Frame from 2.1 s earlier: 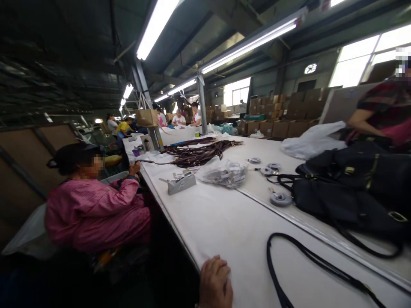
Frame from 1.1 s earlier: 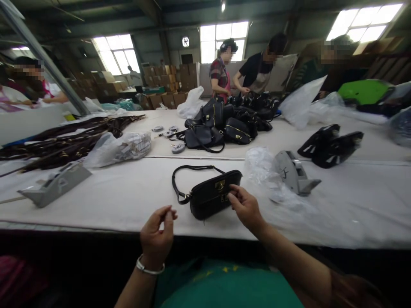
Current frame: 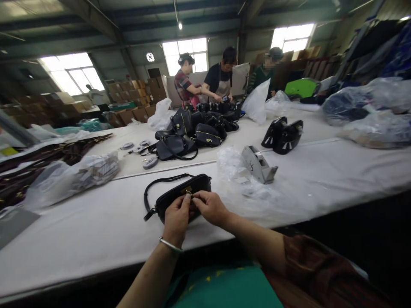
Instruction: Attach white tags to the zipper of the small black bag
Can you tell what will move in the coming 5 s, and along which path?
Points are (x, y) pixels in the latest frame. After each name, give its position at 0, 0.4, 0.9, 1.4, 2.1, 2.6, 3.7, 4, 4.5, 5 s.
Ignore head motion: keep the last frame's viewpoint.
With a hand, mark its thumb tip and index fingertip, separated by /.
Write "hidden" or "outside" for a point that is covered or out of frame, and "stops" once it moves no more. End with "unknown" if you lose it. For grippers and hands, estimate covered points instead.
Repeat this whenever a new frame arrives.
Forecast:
small translucent white tag: hidden hidden hidden hidden (209, 206) (195, 203) (195, 205) (196, 204) (195, 203) (191, 205)
left hand: (191, 195)/(192, 196) (193, 193)/(190, 195) (193, 194)/(190, 195) (192, 194)/(190, 196) (191, 196)/(192, 197) (190, 196)/(192, 197) (189, 195)/(192, 196) (190, 195)/(192, 196) (190, 194)/(193, 195) (189, 204)/(190, 199)
right hand: (196, 199)/(192, 201) (244, 175)/(241, 176) (237, 176)/(236, 176) unknown

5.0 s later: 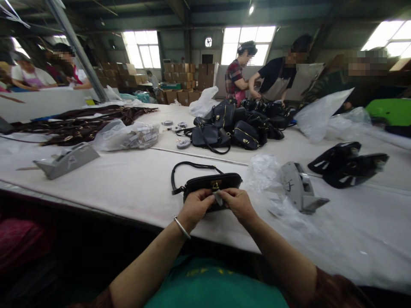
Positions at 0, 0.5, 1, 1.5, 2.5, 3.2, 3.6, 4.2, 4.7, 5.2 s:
small translucent white tag: (218, 198) (214, 198) (210, 195) (211, 192) (214, 196) (217, 191) (215, 187) (213, 182) (212, 180) (214, 183)
left hand: (217, 196)/(219, 192) (215, 197)/(216, 197) (207, 194)/(209, 193) (207, 189)/(209, 188) (217, 190)/(216, 191) (217, 187)/(217, 188) (215, 187)/(216, 189) (217, 184)/(220, 186) (218, 181)/(220, 187) (219, 179)/(219, 188)
right hand: (218, 191)/(217, 195) (216, 191)/(215, 196) (216, 189)/(214, 188) (218, 187)/(215, 189) (221, 188)/(216, 185) (218, 195)/(217, 202) (218, 189)/(215, 193) (216, 183)/(213, 187) (214, 178)/(212, 183) (223, 182)/(217, 177)

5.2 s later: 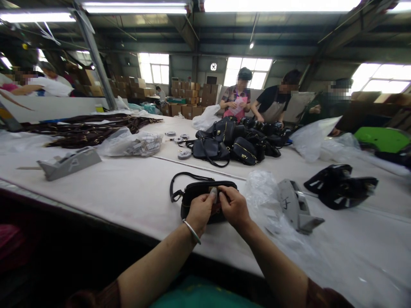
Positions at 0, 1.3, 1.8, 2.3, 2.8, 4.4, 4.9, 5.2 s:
small black bag with strap and gold clasp: (209, 195) (205, 201) (205, 202) (210, 206) (206, 199) (206, 201) (205, 204) (201, 203)
small translucent white tag: (213, 194) (213, 200) (214, 200) (217, 207) (208, 197) (207, 199) (207, 202) (203, 203)
piece of clear tape: hidden hidden hidden hidden hidden (319, 233) (224, 209) (204, 202)
left hand: (218, 191)/(218, 200) (218, 197)/(219, 206) (217, 198)/(219, 204) (220, 205)/(221, 211) (213, 201)/(207, 199) (211, 202)/(205, 201) (209, 202)/(205, 204) (206, 204)/(204, 205)
right hand: (221, 194)/(216, 189) (218, 196)/(215, 198) (218, 195)/(216, 196) (227, 212)/(223, 210) (263, 209)/(258, 204) (323, 234)/(323, 239) (226, 213)/(224, 218) (205, 203)/(203, 208)

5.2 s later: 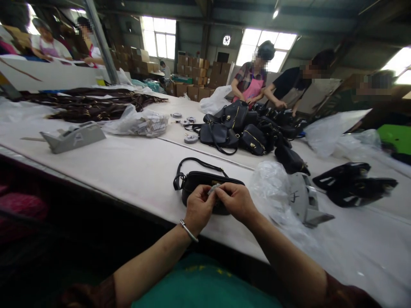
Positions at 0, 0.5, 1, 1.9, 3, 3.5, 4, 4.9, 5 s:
small translucent white tag: (214, 189) (213, 189) (212, 190) (217, 190) (217, 195) (216, 197) (215, 200) stops
left hand: (218, 191)/(214, 191) (216, 192)/(214, 191) (216, 192)/(216, 187) (220, 190)/(218, 189) (217, 193)/(215, 195) (214, 197)/(216, 193) (210, 197)/(214, 198) (209, 196)/(211, 202) (210, 197)/(211, 204)
right hand: (217, 190)/(214, 194) (216, 186)/(216, 192) (217, 186)/(217, 193) (221, 193)/(217, 192) (220, 194)/(217, 199) (216, 196)/(213, 196) stops

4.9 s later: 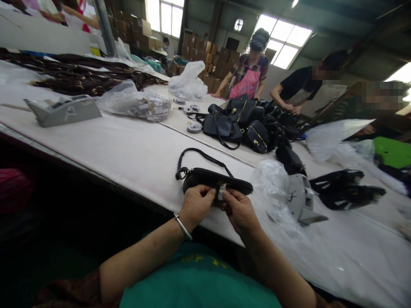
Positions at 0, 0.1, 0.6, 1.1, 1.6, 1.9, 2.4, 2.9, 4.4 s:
small translucent white tag: (222, 193) (221, 193) (222, 193) (220, 194) (220, 194) (221, 192) (219, 188) (216, 185) (223, 174)
left hand: (216, 189)/(216, 195) (216, 190)/(216, 197) (220, 186)/(217, 193) (219, 189)/(219, 193) (216, 190)/(220, 193) (218, 196)/(222, 196) (224, 188)/(225, 190) (225, 194)/(223, 189) (195, 182)/(197, 177)
right hand: (223, 192)/(220, 190) (223, 192)/(220, 190) (223, 191)/(220, 191) (222, 192)/(219, 190) (222, 191)/(220, 195) (222, 189)/(219, 192) (223, 193)/(219, 188) (233, 203)/(229, 199) (226, 194)/(224, 184)

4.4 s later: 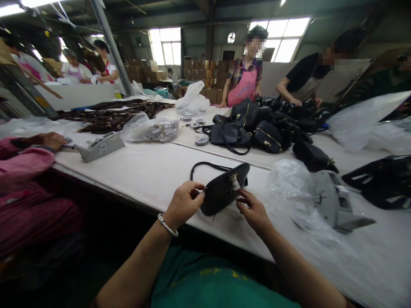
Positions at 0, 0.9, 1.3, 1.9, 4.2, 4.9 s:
small black bag with strap and gold clasp: (224, 189) (226, 188) (228, 188) (242, 186) stops
left hand: (203, 193)/(204, 188) (206, 192)/(206, 191) (211, 192)/(214, 185) (229, 192)/(225, 190) (229, 194)/(229, 190) (230, 195)/(228, 189)
right hand: (238, 202)/(236, 191) (234, 208)/(229, 201) (236, 215)/(230, 204) (287, 206)/(281, 198) (289, 196)/(291, 196) (315, 204)/(310, 204)

